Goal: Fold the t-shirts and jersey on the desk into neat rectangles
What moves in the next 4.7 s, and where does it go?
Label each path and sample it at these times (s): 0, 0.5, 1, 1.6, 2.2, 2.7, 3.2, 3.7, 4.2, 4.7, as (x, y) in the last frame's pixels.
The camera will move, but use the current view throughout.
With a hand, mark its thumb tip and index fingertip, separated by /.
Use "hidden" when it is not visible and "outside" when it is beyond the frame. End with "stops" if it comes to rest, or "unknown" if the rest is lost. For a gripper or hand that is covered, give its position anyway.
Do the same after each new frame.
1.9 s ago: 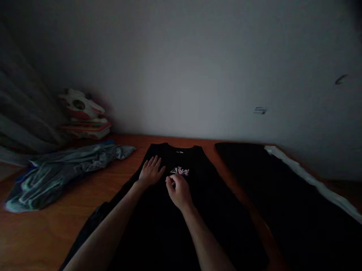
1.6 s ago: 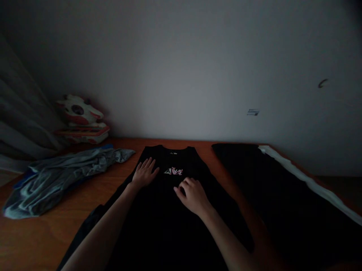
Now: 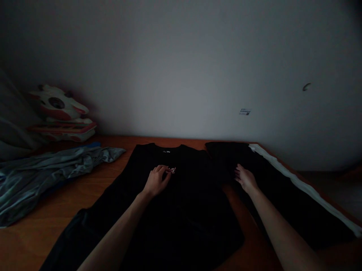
left hand: (169, 173)/(170, 171) (170, 175)/(170, 173) (169, 175)/(171, 173) (170, 173)/(172, 172) (170, 174)/(172, 171) (199, 187)/(198, 184) (196, 151)/(190, 153) (194, 150)/(189, 149) (188, 155)/(182, 157) (184, 162)/(180, 156)
right hand: (237, 161)/(233, 166) (220, 156)/(223, 158) (221, 163)/(225, 168) (218, 163)/(222, 157) (212, 186)/(207, 178) (212, 186)/(207, 183) (212, 188)/(207, 185) (212, 187)/(206, 184) (208, 185)/(206, 184) (210, 186)/(206, 184)

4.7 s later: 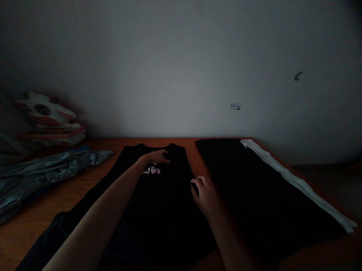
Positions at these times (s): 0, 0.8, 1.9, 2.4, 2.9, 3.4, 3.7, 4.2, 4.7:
black t-shirt with chest print: (145, 205) (145, 205) (145, 205) (145, 205) (145, 205) (144, 209) (142, 209) (142, 209) (147, 193)
left hand: (171, 162)/(168, 156) (188, 162)/(186, 155) (169, 165)/(171, 157) (124, 194)/(124, 180) (117, 200)/(123, 189) (55, 237)/(62, 224) (54, 220)/(60, 215) (57, 220)/(67, 213) (55, 181)/(59, 180)
right hand: (194, 185)/(190, 183) (195, 184)/(193, 184) (184, 194)/(182, 191) (182, 187)/(185, 189) (176, 190)/(179, 177) (190, 226)/(188, 216) (188, 250)/(184, 217) (192, 236)/(188, 234) (218, 163)/(223, 163)

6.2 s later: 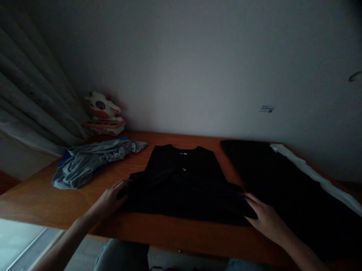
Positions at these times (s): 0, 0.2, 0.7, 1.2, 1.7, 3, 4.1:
black t-shirt with chest print: (184, 187) (183, 203) (184, 202) (183, 203) (184, 201) (183, 186) (183, 188)
left hand: (124, 195)/(131, 186) (110, 214)/(125, 196) (114, 193)/(120, 189) (106, 213)/(119, 202) (123, 179)/(124, 180) (139, 168)/(131, 173) (120, 202)/(121, 197)
right hand: (246, 212)/(237, 202) (257, 227)/(248, 213) (267, 215)/(257, 207) (272, 240)/(256, 222) (251, 196)/(250, 199) (227, 170)/(233, 177) (249, 212)/(252, 215)

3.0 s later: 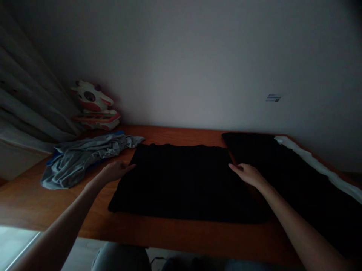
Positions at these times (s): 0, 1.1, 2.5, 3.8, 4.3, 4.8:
black t-shirt with chest print: (183, 182) (183, 185) (178, 197) (177, 196) (177, 196) (189, 194)
left hand: (135, 165)/(127, 170) (113, 203)/(115, 197) (89, 214)/(90, 207) (149, 161)/(146, 155) (150, 164)/(146, 159) (158, 151)/(158, 151)
right hand: (230, 165)/(235, 171) (254, 211)/(256, 211) (260, 229)/(260, 216) (211, 166)/(217, 158) (220, 177)/(223, 170) (230, 179)/(230, 175)

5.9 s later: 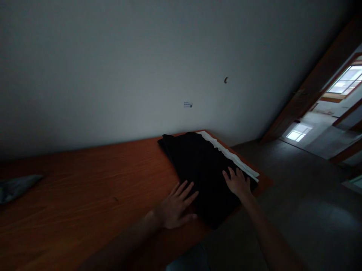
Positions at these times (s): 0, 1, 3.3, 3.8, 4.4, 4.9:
grey t-shirt: (16, 187) (16, 187) (16, 187) outside outside (13, 245)
left hand: (195, 212)/(198, 191) (106, 209)/(107, 210) (85, 230)/(90, 219) outside outside (94, 230)/(103, 213)
right hand: (225, 171)/(230, 168) (172, 173)/(174, 169) unknown

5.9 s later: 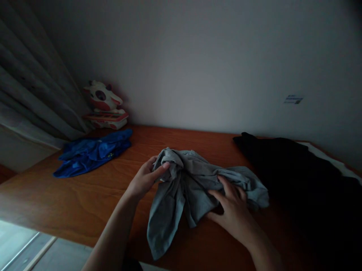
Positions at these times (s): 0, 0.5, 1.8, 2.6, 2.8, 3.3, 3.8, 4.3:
grey t-shirt: (195, 187) (211, 203) (195, 204) (184, 197) (185, 200) (185, 205) (188, 215) (198, 197)
left hand: (168, 163)/(169, 161) (135, 158)/(134, 149) (174, 174)/(172, 166) (159, 173)/(166, 161) (167, 167)/(168, 170) (167, 173)/(169, 158) (169, 175)/(174, 166) (148, 139)/(153, 133)
right hand: (209, 204)/(209, 191) (264, 187)/(261, 182) (213, 169)/(214, 163) (222, 191)/(215, 187) (215, 176)/(218, 182) (217, 176)/(210, 173) (221, 199)/(204, 185) (258, 145)/(249, 142)

